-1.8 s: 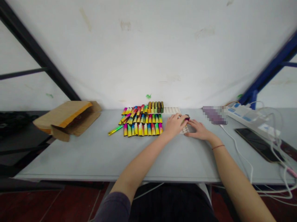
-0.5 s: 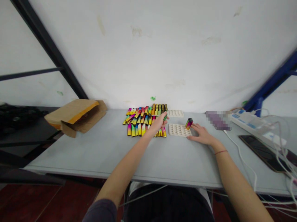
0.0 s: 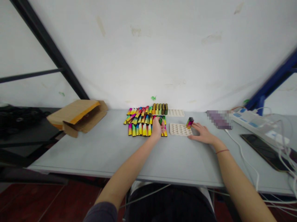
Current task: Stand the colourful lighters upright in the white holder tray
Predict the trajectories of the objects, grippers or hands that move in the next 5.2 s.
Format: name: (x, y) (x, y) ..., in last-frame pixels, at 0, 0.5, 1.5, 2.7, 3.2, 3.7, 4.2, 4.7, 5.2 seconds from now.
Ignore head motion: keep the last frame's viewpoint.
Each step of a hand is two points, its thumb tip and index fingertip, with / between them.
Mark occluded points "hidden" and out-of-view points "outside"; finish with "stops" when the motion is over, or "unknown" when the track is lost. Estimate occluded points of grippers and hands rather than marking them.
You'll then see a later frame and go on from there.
green and yellow lighter: (161, 121) (159, 122) (190, 124) (191, 125) stops
magenta and yellow lighter: (165, 131) (165, 131) (165, 131) (165, 131) (165, 131) (166, 130) (167, 127) (168, 117) (168, 115)
left hand: (159, 114)/(161, 122) (157, 115)/(159, 123) (190, 126)/(192, 123) (185, 124)/(186, 120) (168, 130)/(163, 129) (167, 131)/(163, 130) (166, 130)/(164, 129) (169, 118)/(169, 119) (167, 109)/(169, 114)

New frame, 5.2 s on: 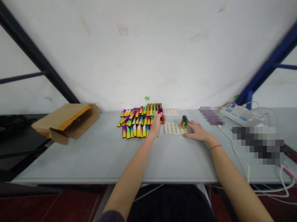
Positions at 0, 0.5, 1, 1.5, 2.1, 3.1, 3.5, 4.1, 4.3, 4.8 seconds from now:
magenta and yellow lighter: (161, 115) (161, 118) (161, 119) (162, 120) (164, 119) (182, 125) stops
left hand: (161, 109)/(163, 114) (158, 108)/(163, 119) (159, 114)/(162, 120) (159, 113)/(163, 121) (159, 107)/(166, 119) (185, 127)/(185, 125) (187, 129)/(187, 125) (184, 129)/(183, 124) (184, 129)/(185, 126) (157, 125)/(155, 126)

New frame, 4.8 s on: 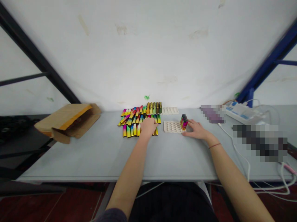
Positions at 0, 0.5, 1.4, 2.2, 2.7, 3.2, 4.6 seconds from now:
green and yellow lighter: (156, 131) (160, 132) (158, 115) (156, 118) (157, 118) (171, 119) (185, 127)
left hand: (157, 124)/(155, 125) (164, 129)/(158, 131) (153, 106)/(160, 114) (151, 110)/(157, 120) (154, 111)/(159, 120) (174, 115)/(173, 118) (184, 127)/(184, 123)

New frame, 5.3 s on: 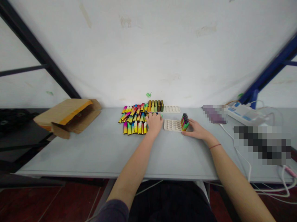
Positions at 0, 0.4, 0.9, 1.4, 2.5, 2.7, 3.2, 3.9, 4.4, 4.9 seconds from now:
green and yellow lighter: (161, 117) (163, 117) (162, 111) (163, 112) (157, 116) (158, 116) (172, 113) (180, 118) stops
blue and yellow lighter: (157, 117) (157, 117) (157, 117) (157, 117) (157, 117) (157, 117) (157, 117) (157, 117) (159, 115) (156, 110)
left hand: (161, 118)/(161, 118) (163, 119)/(162, 118) (163, 114)/(162, 109) (164, 109)/(166, 112) (155, 110)/(159, 117) (156, 110)/(159, 117) (175, 112)/(175, 111) (180, 118)/(180, 116) (158, 117)/(159, 117) (157, 111)/(158, 110)

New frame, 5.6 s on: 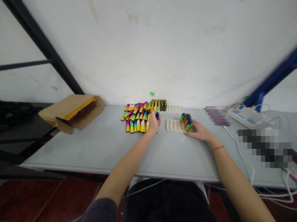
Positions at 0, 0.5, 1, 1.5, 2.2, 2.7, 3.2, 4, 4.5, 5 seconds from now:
blue and yellow lighter: (157, 115) (156, 116) (158, 116) (177, 114) (182, 118) stops
red and yellow lighter: (155, 126) (155, 126) (155, 126) (155, 126) (155, 126) (155, 126) (157, 127) (158, 115) stops
left hand: (155, 107)/(158, 116) (153, 108)/(157, 117) (155, 108)/(158, 117) (178, 115)/(179, 113) (182, 120)/(184, 116) (175, 118)/(177, 114) (160, 126)/(155, 126) (162, 111)/(163, 114) (157, 108)/(159, 119) (156, 111)/(157, 118)

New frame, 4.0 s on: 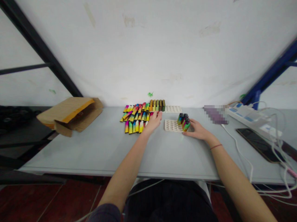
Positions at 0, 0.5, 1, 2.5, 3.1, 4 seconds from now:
red and yellow lighter: (157, 115) (158, 118) (157, 117) (174, 121) (177, 122) (176, 123)
left hand: (161, 112)/(162, 114) (155, 108)/(158, 119) (155, 111)/(156, 119) (176, 123)/(176, 121) (177, 124)/(179, 120) (157, 118)/(158, 119)

